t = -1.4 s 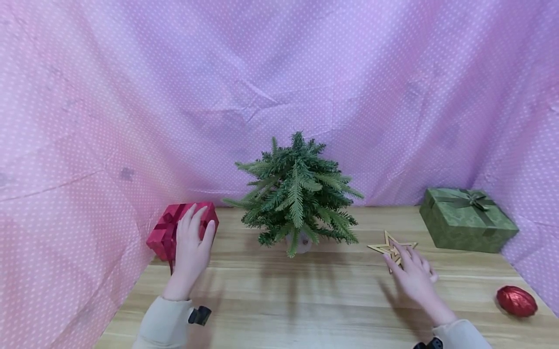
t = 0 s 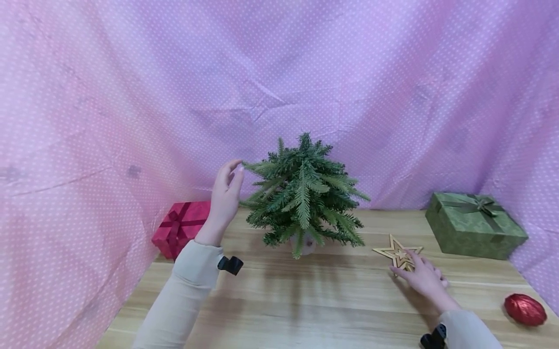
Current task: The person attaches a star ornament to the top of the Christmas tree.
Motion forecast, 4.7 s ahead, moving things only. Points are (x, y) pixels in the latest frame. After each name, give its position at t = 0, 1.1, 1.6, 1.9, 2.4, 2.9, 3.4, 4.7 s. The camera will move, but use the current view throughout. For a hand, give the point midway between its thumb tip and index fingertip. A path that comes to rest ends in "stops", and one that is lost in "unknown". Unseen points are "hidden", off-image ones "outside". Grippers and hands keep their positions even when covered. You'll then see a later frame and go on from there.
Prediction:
left hand: (240, 164) (268, 137) (280, 130) (287, 129) (296, 130) (303, 141) (304, 149) unknown
right hand: (400, 258) (404, 257) (404, 258) (406, 257) (405, 256) (404, 260) (405, 263) (412, 261)

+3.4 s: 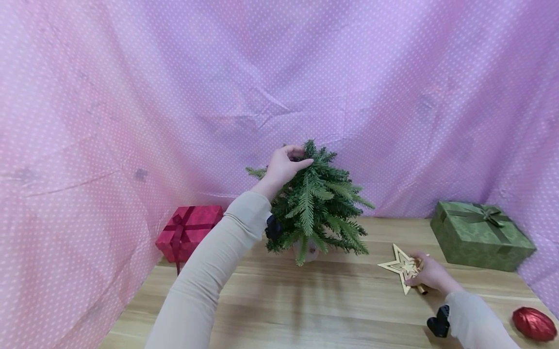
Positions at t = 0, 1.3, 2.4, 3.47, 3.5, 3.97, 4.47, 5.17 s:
gold star tree topper: (405, 267) (408, 270) (402, 264) (398, 248) (398, 248) (403, 237) (408, 223) (412, 204)
right hand: (409, 272) (416, 269) (411, 262) (408, 248) (409, 247) (413, 239) (418, 223) (422, 204)

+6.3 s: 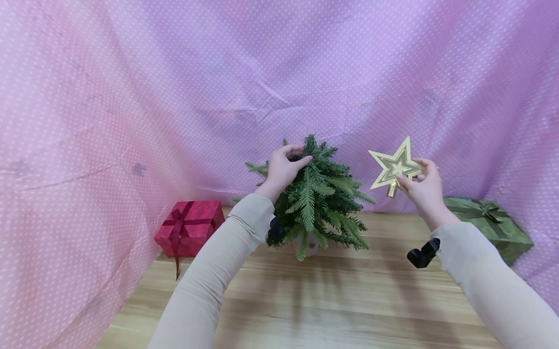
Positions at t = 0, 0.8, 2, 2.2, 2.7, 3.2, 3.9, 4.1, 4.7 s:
gold star tree topper: (397, 168) (377, 154) (358, 121) (355, 116) (350, 109) (342, 104) (334, 101) (331, 100) (321, 103)
right hand: (406, 167) (386, 153) (363, 120) (361, 115) (357, 107) (349, 101) (341, 98) (337, 97) (328, 99)

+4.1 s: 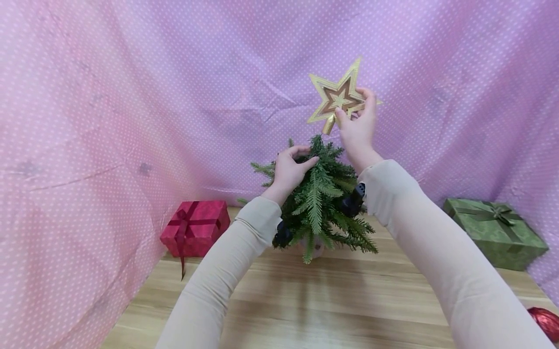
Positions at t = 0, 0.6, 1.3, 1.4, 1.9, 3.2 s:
gold star tree topper: (338, 99) (328, 102) (324, 105) (324, 105) (323, 112) hidden
right hand: (345, 96) (335, 98) (333, 101) (333, 102) (330, 108) unknown

